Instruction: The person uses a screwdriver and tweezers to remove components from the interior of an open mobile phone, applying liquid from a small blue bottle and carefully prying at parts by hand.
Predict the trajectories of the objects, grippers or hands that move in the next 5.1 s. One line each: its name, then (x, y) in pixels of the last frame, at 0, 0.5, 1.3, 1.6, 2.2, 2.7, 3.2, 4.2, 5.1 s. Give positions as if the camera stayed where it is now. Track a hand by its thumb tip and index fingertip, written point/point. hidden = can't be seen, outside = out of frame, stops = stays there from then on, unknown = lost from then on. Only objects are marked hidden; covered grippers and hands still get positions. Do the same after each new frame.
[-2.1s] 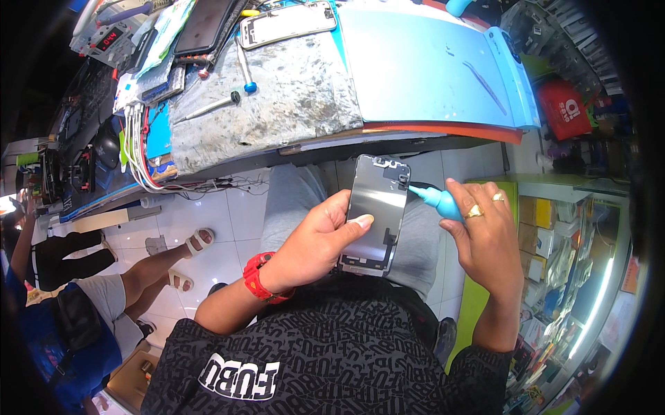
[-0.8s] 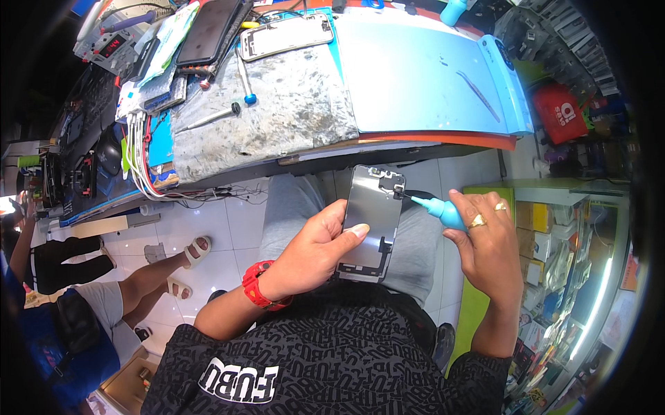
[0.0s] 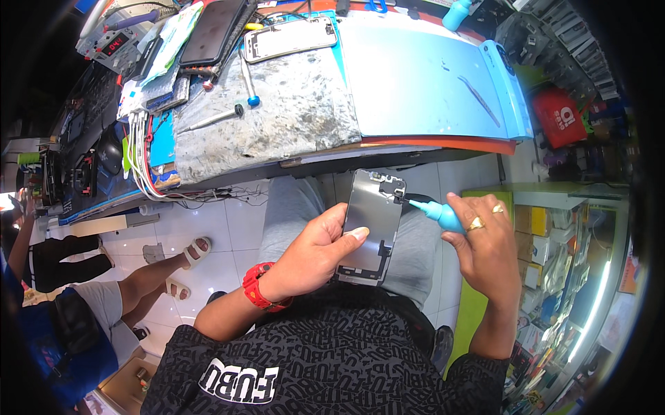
phone screen assembly with metal backing: (372, 227) (349, 225) (277, 240) (267, 236) (250, 232) (239, 230) (233, 232) (239, 235) (266, 258)
small blue squeeze bottle: (443, 216) (503, 116) (491, 68) stops
orange pry tool with yellow cap: hidden hidden hidden hidden hidden (195, 60) hidden hidden (288, 149)
black smartphone: (211, 32) (211, 32) (211, 32) (211, 32) (208, 31) (210, 33) (222, 23) (227, 23) (218, 38)
left hand: (364, 232)/(373, 214) (348, 219)/(356, 211) (276, 236)/(284, 216) (265, 232)/(272, 214) (246, 229)/(253, 207) (234, 223)/(242, 207) (229, 228)/(233, 204) (235, 231)/(240, 208) (261, 245)/(269, 226)
right hand: (449, 235)/(454, 198) (494, 124)/(506, 103) (490, 62)/(516, 65) (316, 75)/(323, 60) (218, 61)/(205, 35) (223, 61)/(210, 41) (214, 64)/(210, 51) (208, 56)/(207, 49) (306, 126)/(299, 121)

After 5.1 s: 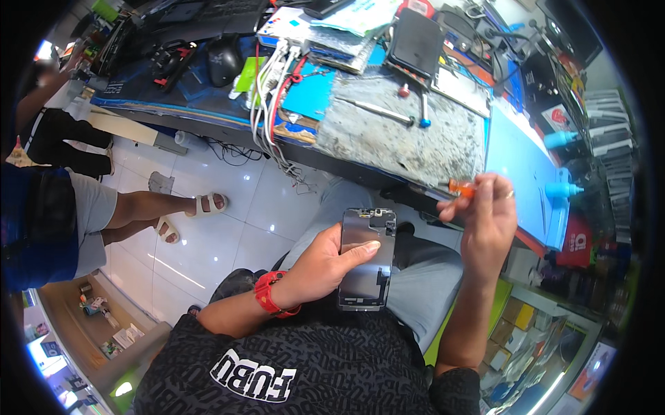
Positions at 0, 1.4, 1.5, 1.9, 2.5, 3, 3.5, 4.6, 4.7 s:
phone screen assembly with metal backing: (367, 259) (392, 292) (391, 292) (391, 291) (391, 291) (390, 291) (392, 290) (381, 265) (380, 263)
orange pry tool with yellow cap: (465, 190) (434, 279) (434, 279) (434, 280) (430, 279) (428, 279) (428, 277) (466, 242) (470, 232)
left hand: (373, 246)/(380, 232) (401, 282)/(407, 262) (400, 284)/(407, 262) (399, 285)/(406, 264) (399, 284)/(406, 264) (399, 284)/(404, 263) (400, 280)/(406, 262) (388, 255)/(391, 241) (386, 253)/(388, 239)
right hand: (486, 183)/(473, 172) (432, 280)/(433, 268) (432, 280)/(433, 268) (430, 281)/(431, 270) (425, 281)/(428, 271) (423, 280)/(427, 271) (422, 278)/(428, 269) (464, 239)/(480, 204) (470, 230)/(487, 192)

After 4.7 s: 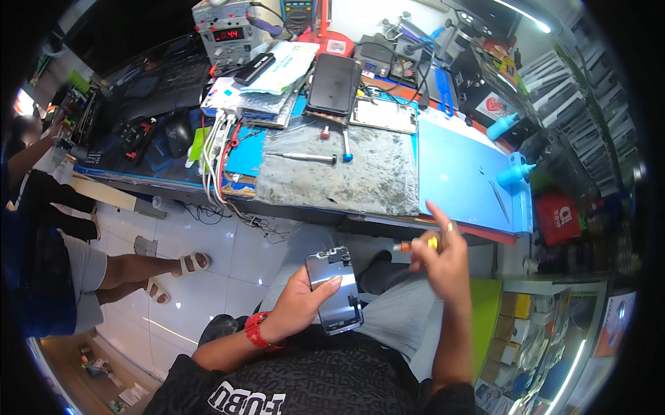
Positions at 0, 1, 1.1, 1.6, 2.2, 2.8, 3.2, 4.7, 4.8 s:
phone screen assembly with metal backing: (335, 290) (326, 278) (325, 277) (321, 274) (321, 273) (331, 285) (331, 286) (367, 305) (367, 305)
orange pry tool with yellow cap: (416, 245) (383, 124) (382, 124) (381, 123) (381, 128) (418, 174) (442, 173) (402, 296) (402, 296)
right hand: (415, 243)/(427, 203) (379, 116)/(371, 97) (377, 116)/(369, 98) (375, 114)/(370, 96) (375, 118)/(366, 98) (422, 167)/(415, 139) (446, 166)/(446, 142) (396, 297)/(398, 284) (395, 297)/(398, 284)

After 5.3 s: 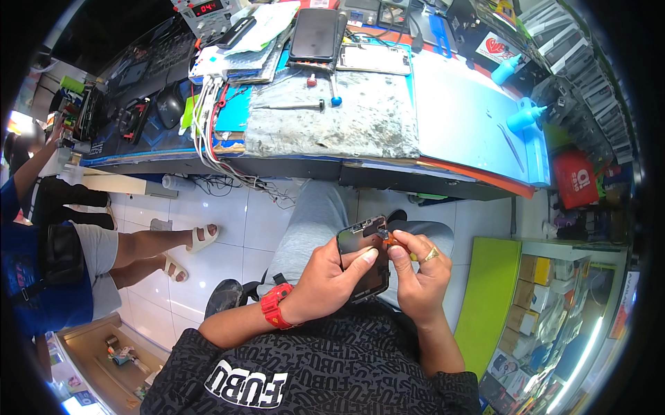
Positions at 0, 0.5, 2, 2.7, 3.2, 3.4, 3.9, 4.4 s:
left hand: (370, 254)/(377, 236) (373, 256)/(377, 237) (371, 254)/(379, 235) (371, 250)/(380, 235) (368, 248)/(379, 234) (371, 250)/(382, 234) (372, 253)/(380, 231) (371, 255)/(376, 223)

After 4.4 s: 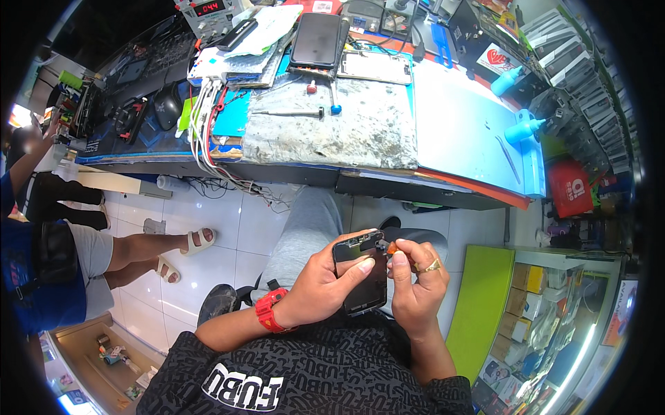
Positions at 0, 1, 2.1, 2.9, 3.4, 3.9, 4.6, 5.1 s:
phone screen assembly with metal backing: (361, 273) (362, 275) (358, 291) (357, 292) (356, 293) (350, 260) (425, 140) (425, 133)
orange pry tool with yellow cap: (400, 255) (401, 254) (420, 245) (412, 251) (411, 251) (458, 216) (487, 145) (484, 160)
silver screwdriver with blue cap: (335, 94) (335, 94) (335, 94) (335, 94) (335, 94) (335, 94) (335, 94) (411, 114)
left hand: (367, 265)/(373, 233) (369, 269)/(375, 238) (371, 274)/(375, 257) (371, 280)/(374, 266) (372, 280)/(374, 265) (369, 245)/(366, 231) (440, 147)/(449, 121) (426, 157)/(436, 123)
right hand: (395, 256)/(398, 244) (396, 256)/(399, 243) (422, 245)/(427, 227) (407, 254)/(407, 236) (407, 252)/(407, 237) (455, 216)/(459, 216) (491, 146)/(497, 140) (348, 111)/(344, 106)

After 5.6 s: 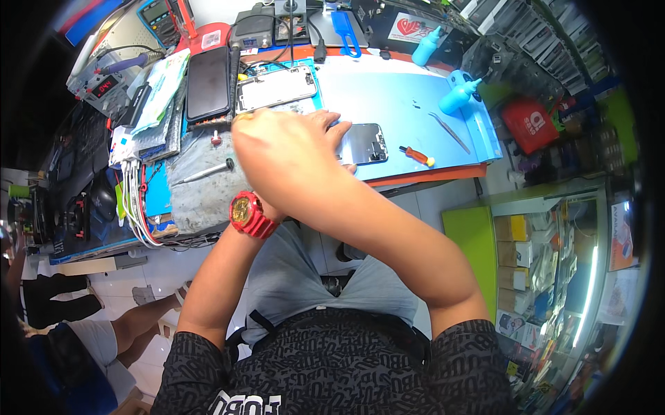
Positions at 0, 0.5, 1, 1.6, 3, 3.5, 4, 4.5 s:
silver screwdriver with blue cap: (402, 134) (476, 141) (429, 112) (403, 109) (389, 109) (391, 108) (398, 107) (421, 80)
left hand: (342, 166)/(343, 123) (340, 166)/(332, 126) (342, 168)/(332, 126) (343, 167)/(331, 126) (342, 169)/(332, 125) (343, 168)/(333, 126) (349, 165)/(341, 119) (361, 99)/(360, 92)
right hand: (303, 132)/(314, 122) (484, 137)/(482, 135) (420, 110)/(436, 93) (396, 110)/(408, 86) (379, 111)/(388, 97) (375, 112)/(390, 94) (388, 113)/(400, 92) (417, 73)/(433, 70)

